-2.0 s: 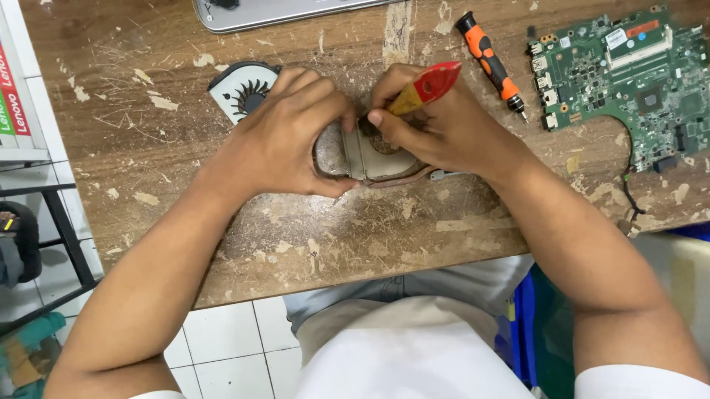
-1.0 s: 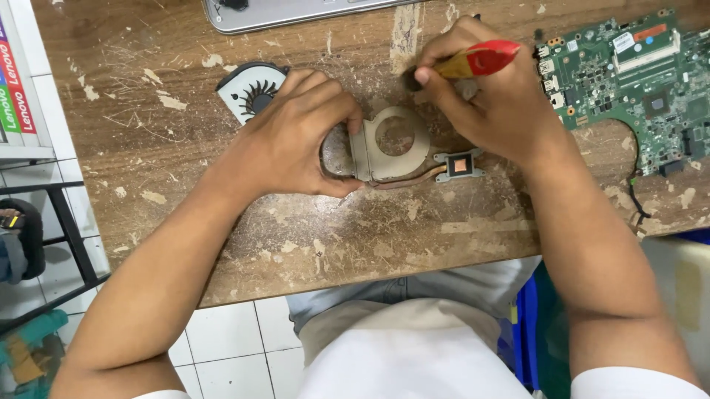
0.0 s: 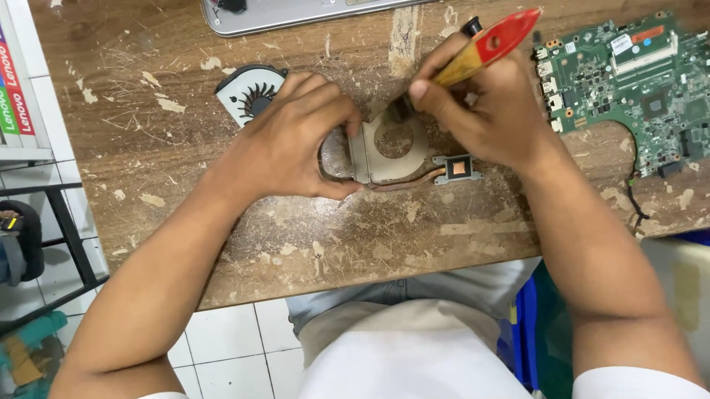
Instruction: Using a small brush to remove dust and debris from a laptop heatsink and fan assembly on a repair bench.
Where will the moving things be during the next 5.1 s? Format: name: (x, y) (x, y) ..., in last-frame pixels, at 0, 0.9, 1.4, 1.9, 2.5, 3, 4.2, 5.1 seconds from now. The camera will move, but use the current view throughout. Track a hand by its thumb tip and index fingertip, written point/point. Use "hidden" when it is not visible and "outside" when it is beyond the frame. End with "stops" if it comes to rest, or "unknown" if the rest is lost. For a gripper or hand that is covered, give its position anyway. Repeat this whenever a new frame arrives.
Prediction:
small brush with red and yellow handle: (461, 67) (445, 84) (462, 79) (463, 70) (466, 64) (426, 110) (427, 80) (421, 103)
right hand: (412, 85)/(417, 92) (404, 112)/(404, 103) (421, 100)/(422, 100) (418, 94)/(422, 87) (429, 82)/(435, 88) (387, 144)/(385, 138) (389, 102)/(385, 100) (384, 135)/(381, 131)

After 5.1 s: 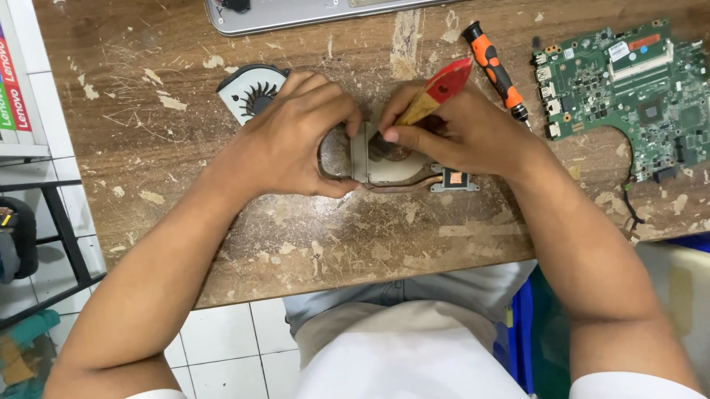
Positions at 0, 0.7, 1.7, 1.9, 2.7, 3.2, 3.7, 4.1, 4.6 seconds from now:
small brush with red and yellow handle: (422, 105) (455, 76) (474, 71) (438, 94) (452, 90) (480, 70) (484, 69) (472, 87) (475, 102)
right hand: (386, 136)/(382, 132) (409, 97)/(408, 81) (422, 93)/(428, 92) (397, 111)/(395, 104) (410, 111)/(411, 103) (432, 96)/(441, 99) (433, 94)/(438, 91) (433, 110)/(434, 106) (434, 139)/(437, 139)

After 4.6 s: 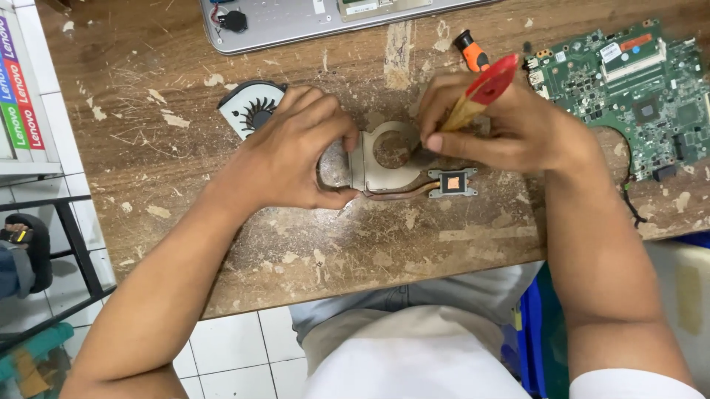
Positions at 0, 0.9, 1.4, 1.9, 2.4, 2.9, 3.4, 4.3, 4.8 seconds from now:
small brush with red and yellow handle: (466, 110) (460, 119) (465, 97) (459, 101) (455, 108) (460, 125) (468, 116) (456, 140) (458, 136)
right hand: (428, 147)/(430, 146) (436, 149)/(417, 148) (441, 118)/(434, 116) (432, 126)/(421, 124) (432, 135)/(416, 134) (438, 158)/(419, 153) (439, 152)/(418, 144) (438, 171)/(421, 172) (442, 167)/(425, 167)

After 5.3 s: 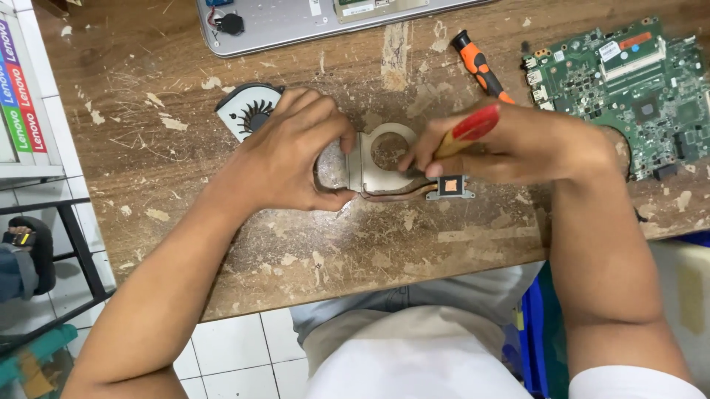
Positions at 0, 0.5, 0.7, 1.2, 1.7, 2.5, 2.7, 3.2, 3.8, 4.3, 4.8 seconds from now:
small brush with red and yellow handle: (454, 141) (461, 90) (448, 130) (443, 103) (435, 100) (411, 108) (408, 109) (418, 99) (429, 88) (445, 79) (447, 88)
right hand: (433, 172)/(418, 172) (436, 110)/(430, 111) (430, 161)/(414, 158) (414, 132)/(403, 124) (400, 126)/(396, 121) (378, 129)/(371, 120) (373, 133)/(372, 125) (381, 125)/(378, 118) (396, 106)/(391, 100) (409, 95)/(407, 89) (406, 118)/(407, 111)

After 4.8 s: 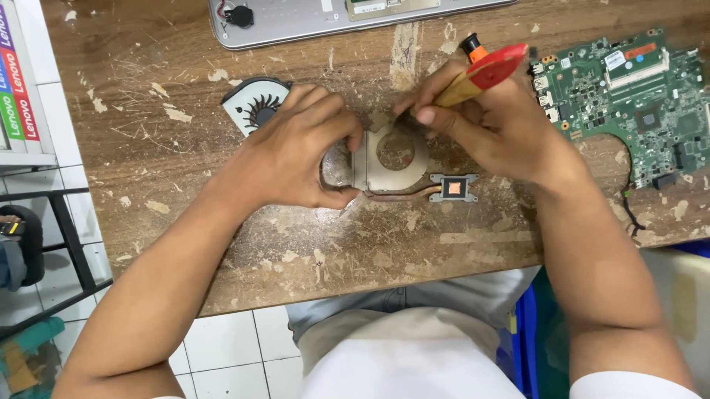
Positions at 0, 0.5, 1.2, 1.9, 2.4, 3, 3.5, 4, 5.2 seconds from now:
small brush with red and yellow handle: (459, 89) (455, 85) (465, 82) (457, 87) (461, 89) (462, 105) (459, 113) (454, 86) (443, 114)
left hand: (355, 202)/(350, 151) (357, 203)/(351, 151) (361, 202)/(374, 145) (368, 224)/(374, 150) (370, 199)/(372, 151) (372, 198)/(372, 152) (371, 198)/(373, 158) (372, 201)/(372, 164) (376, 198)/(366, 162)
right hand: (417, 117)/(418, 110) (418, 103)/(414, 100) (425, 103)/(422, 96) (422, 110)/(423, 107) (428, 111)/(427, 110) (433, 128)/(432, 130) (431, 143)/(430, 146) (419, 104)/(412, 99) (405, 151)/(408, 129)

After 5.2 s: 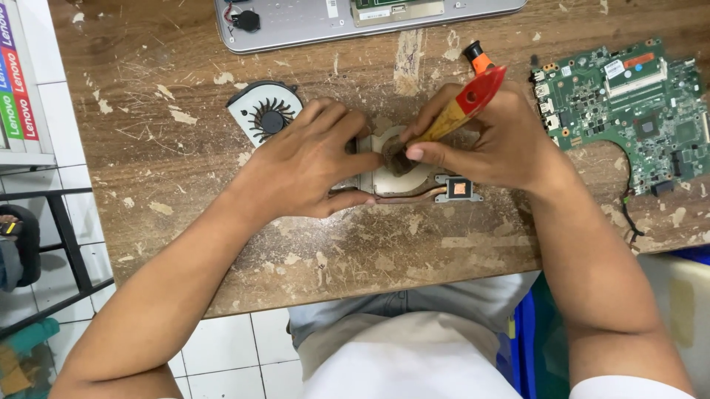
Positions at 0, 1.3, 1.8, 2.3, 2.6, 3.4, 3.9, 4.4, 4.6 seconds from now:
small brush with red and yellow handle: (447, 120) (430, 126) (432, 119) (462, 82) (454, 118) (443, 100) (479, 76) (484, 92) (454, 102)
left hand: (379, 202)/(370, 166) (373, 206)/(372, 152) (368, 200)/(370, 153) (369, 202)/(373, 148) (372, 207)/(374, 147) (373, 210)/(370, 151) (373, 210)/(373, 149) (375, 212)/(366, 148) (376, 211)/(364, 148)
right hand: (409, 156)/(412, 134) (404, 151)/(409, 131) (406, 137)/(416, 120) (429, 83)/(451, 77) (423, 132)/(435, 124) (410, 112)/(428, 97) (446, 65)/(466, 67) (446, 79)/(465, 85) (420, 96)/(439, 99)

